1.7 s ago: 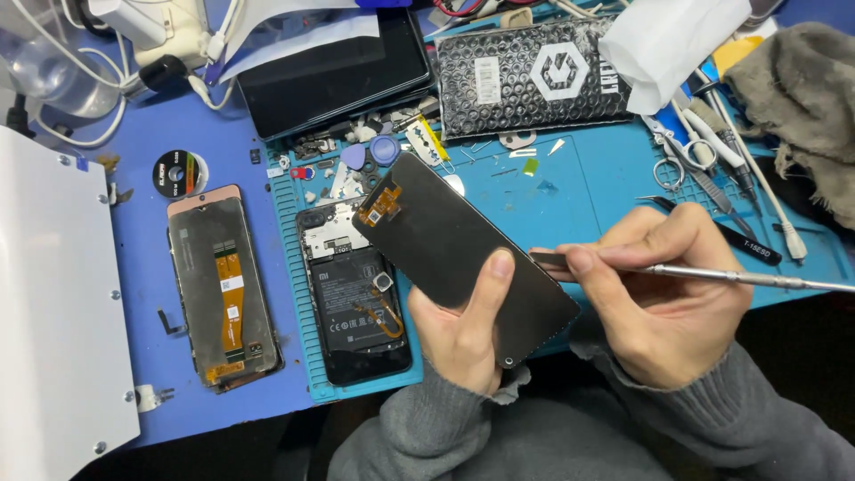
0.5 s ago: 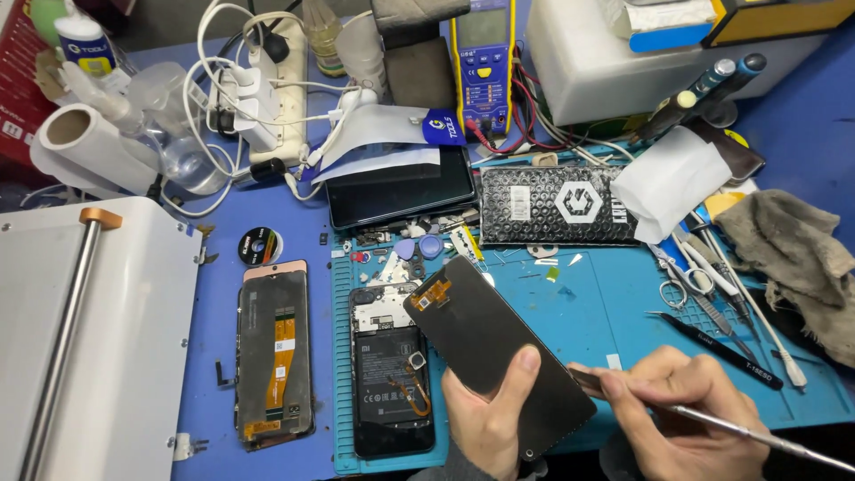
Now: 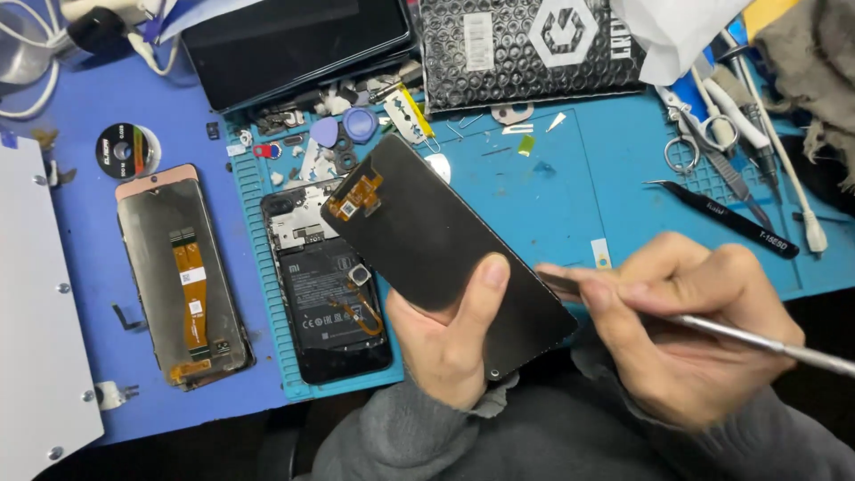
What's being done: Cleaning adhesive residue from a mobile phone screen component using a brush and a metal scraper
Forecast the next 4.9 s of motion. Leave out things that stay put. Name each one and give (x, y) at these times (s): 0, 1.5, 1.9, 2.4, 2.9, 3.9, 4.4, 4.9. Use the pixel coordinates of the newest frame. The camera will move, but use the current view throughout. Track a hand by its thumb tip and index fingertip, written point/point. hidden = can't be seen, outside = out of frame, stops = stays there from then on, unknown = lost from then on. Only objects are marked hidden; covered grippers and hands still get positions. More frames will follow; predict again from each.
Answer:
black phone screen panel with short orange flex cable: (448, 257) (465, 251) (461, 247) (453, 246) (456, 249) stops
metal scraper with silver handle: (715, 329) (704, 301) (741, 263) (722, 321) (710, 293) (734, 302) (719, 277) (703, 280)
left hand: (501, 259)/(483, 234) (524, 263)/(501, 236) (516, 257)/(489, 224) (506, 255)/(474, 210) (515, 262)/(496, 234) (500, 259)/(448, 211) (511, 262)/(471, 220) (508, 261)/(477, 228)
right hand: (586, 274)/(635, 294) (586, 267)/(617, 283) (645, 222)/(670, 242) (620, 287)/(640, 308) (608, 285)/(656, 280) (649, 274)/(691, 265) (618, 274)/(670, 268) (594, 258)/(651, 268)

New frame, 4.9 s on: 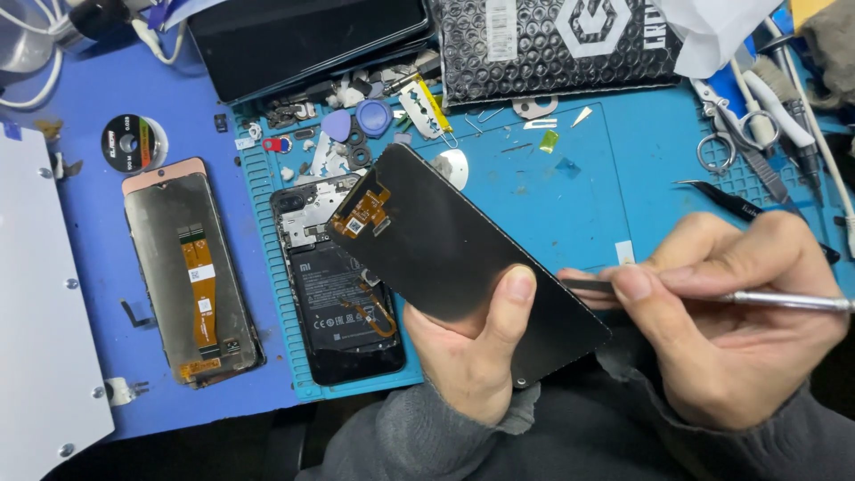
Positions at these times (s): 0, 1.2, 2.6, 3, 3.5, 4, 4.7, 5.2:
black phone screen panel with short orange flex cable: (466, 263) (464, 267) (468, 264) (487, 263) (500, 264) (513, 275) (510, 264) (554, 297)
metal scraper with silver handle: (741, 297) (756, 360) (763, 392) (735, 370) (746, 374) (751, 346) (780, 290) (773, 281)
left hand: (526, 272)/(492, 234) (531, 279)/(502, 243) (523, 264)/(478, 215) (549, 273)/(539, 255) (557, 281)/(548, 261) (578, 301)/(575, 262) (566, 284)/(552, 247) (536, 291)/(541, 244)
right hand: (618, 269)/(682, 282) (625, 292)/(669, 317) (643, 318)/(629, 338) (612, 331)/(631, 316) (632, 317)/(637, 316) (643, 248)/(647, 333) (692, 291)/(740, 275) (662, 297)/(702, 289)

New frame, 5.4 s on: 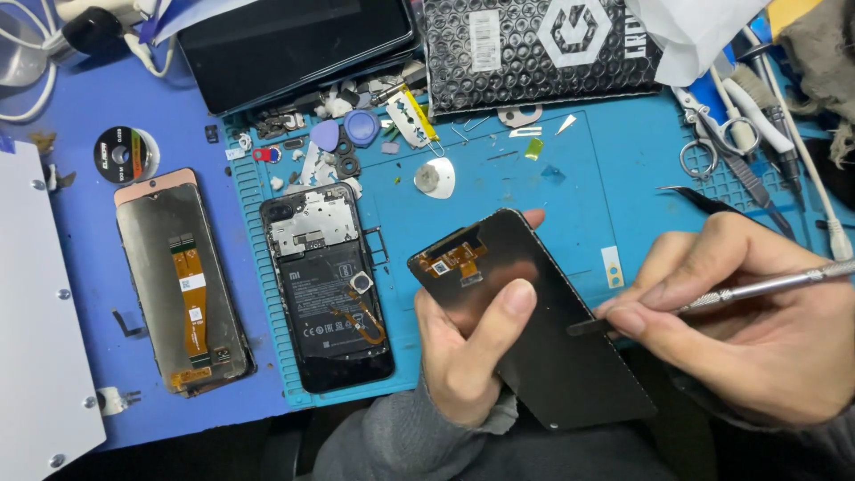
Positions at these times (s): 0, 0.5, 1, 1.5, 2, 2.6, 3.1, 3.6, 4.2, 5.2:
black phone screen panel with short orange flex cable: (532, 318) (542, 334) (527, 316) (523, 316) (532, 324) (533, 326) stops
metal scraper with silver handle: (732, 294) (734, 288) (711, 354) (696, 372) (693, 364) (674, 356) (673, 365) (675, 376) (678, 371) (679, 366)
left hand: (524, 285)/(534, 252) (509, 275)/(511, 273) (492, 268)/(505, 245) (491, 271)/(493, 286) (503, 274)/(500, 275) (504, 271)/(504, 283) (512, 276)/(519, 289) (506, 276)/(494, 318) (510, 277)/(503, 311) (512, 284)/(508, 289)
right hand: (621, 312)/(657, 306) (630, 283)/(673, 272) (619, 320)/(637, 318) (604, 326)/(628, 326) (585, 317)/(611, 322) (573, 294)/(594, 305) (565, 297)/(591, 305) (565, 300)/(572, 299) (571, 299)/(579, 306) (569, 294)/(604, 306)

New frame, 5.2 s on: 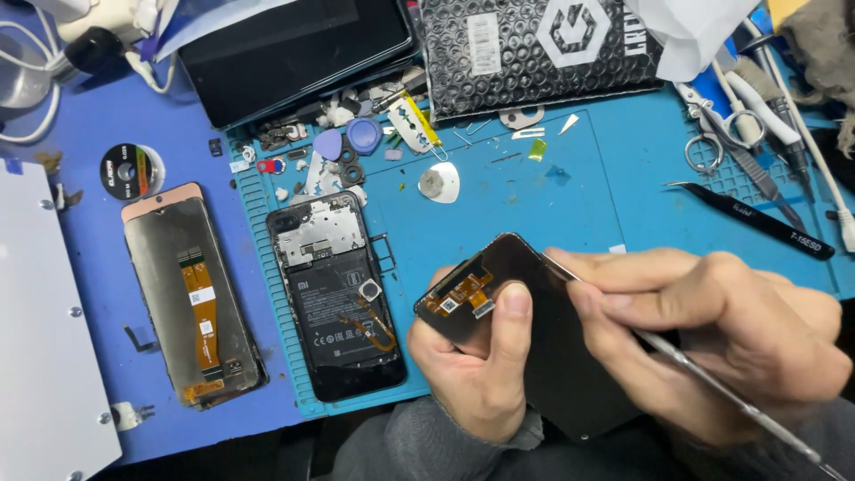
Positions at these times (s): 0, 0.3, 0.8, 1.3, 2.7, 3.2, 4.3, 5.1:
black phone screen panel with short orange flex cable: (545, 335) (542, 336) (551, 339) (547, 340) (542, 343) (545, 343) (555, 350) (537, 335)
metal scraper with silver handle: (691, 369) (706, 358) (694, 336) (700, 347) (700, 365) (699, 348) (694, 326) (722, 346)
left hand: (518, 289)/(513, 294) (517, 294)/(506, 308) (527, 296)/(514, 300) (523, 290)/(511, 306) (518, 299)/(495, 326) (521, 301)/(502, 322) (532, 309)/(508, 329) (502, 289)/(488, 312)
right hand: (576, 299)/(611, 309) (580, 279)/(633, 319) (585, 272)/(581, 275) (586, 264)/(624, 312) (589, 278)/(637, 323) (581, 279)/(634, 310) (576, 275)/(633, 301) (608, 314)/(644, 317)

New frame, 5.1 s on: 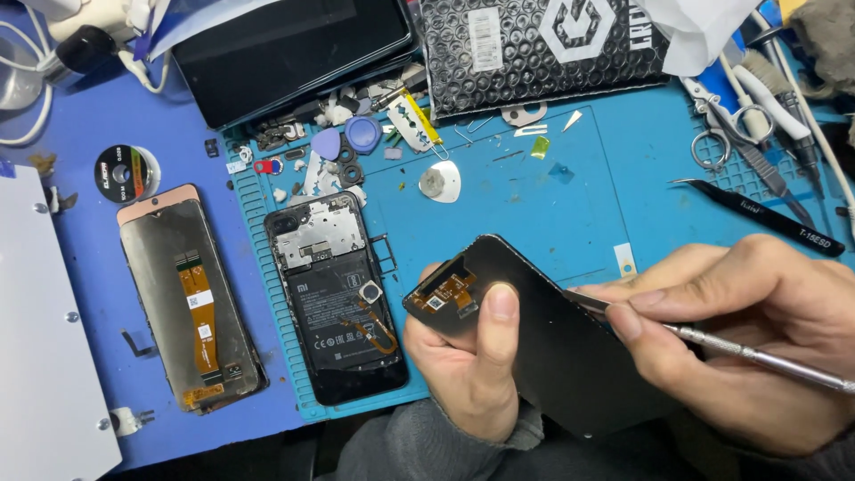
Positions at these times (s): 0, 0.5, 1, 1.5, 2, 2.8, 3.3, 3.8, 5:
black phone screen panel with short orange flex cable: (538, 335) (535, 333) (536, 344) (544, 349) (549, 352) (569, 366) (553, 330) stops
metal scraper with silver handle: (728, 346) (732, 355) (712, 357) (717, 352) (717, 341) (730, 364) (680, 332) (678, 325) (661, 325)
left hand: (502, 289)/(488, 312) (502, 293)/(487, 304) (517, 307)/(486, 335) (529, 313)/(504, 333) (531, 317)/(500, 340) (538, 316)/(519, 310) (536, 277)/(530, 237) (529, 279)/(524, 251) (525, 282)/(520, 273)
right hand: (610, 314)/(648, 317) (619, 325)/(664, 329) (603, 321)/(637, 320) (603, 308)/(639, 311) (601, 306)/(625, 300) (596, 296)/(641, 316) (596, 290)/(617, 309) (561, 275)/(598, 294) (557, 278)/(591, 284)

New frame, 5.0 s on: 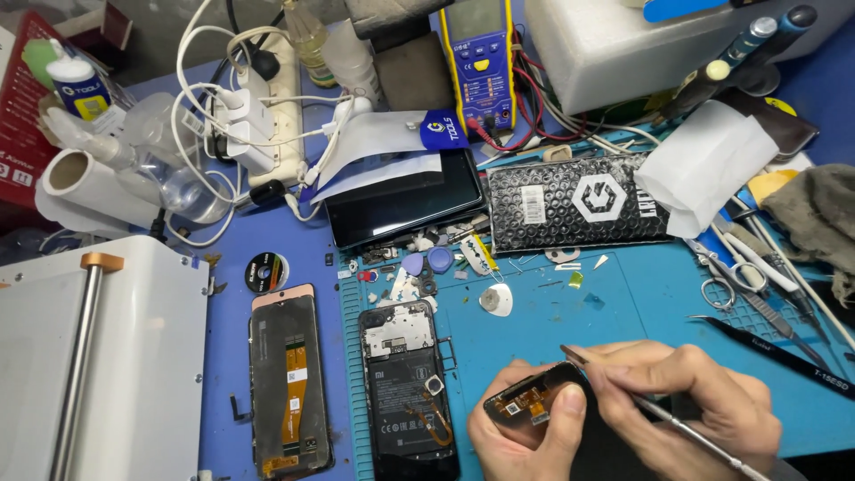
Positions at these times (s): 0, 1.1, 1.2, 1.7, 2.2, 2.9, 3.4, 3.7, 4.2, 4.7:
black phone screen panel with short orange flex cable: (592, 436) (592, 434) (588, 433) (596, 456) (592, 449) (592, 449) (588, 432) (592, 438) (588, 438) (582, 436)
metal scraper with silver handle: (676, 426) (686, 434) (691, 447) (710, 455) (703, 446) (706, 455) (681, 434) (688, 443) (680, 438) (702, 475)
right hand: (592, 380)/(619, 387) (601, 386)/(631, 400) (612, 401)/(639, 408) (603, 398)/(639, 409) (607, 402)/(635, 408) (610, 408)/(635, 405) (602, 397)/(627, 405) (604, 399)/(629, 402) (596, 402)/(618, 393) (623, 430)/(642, 436)

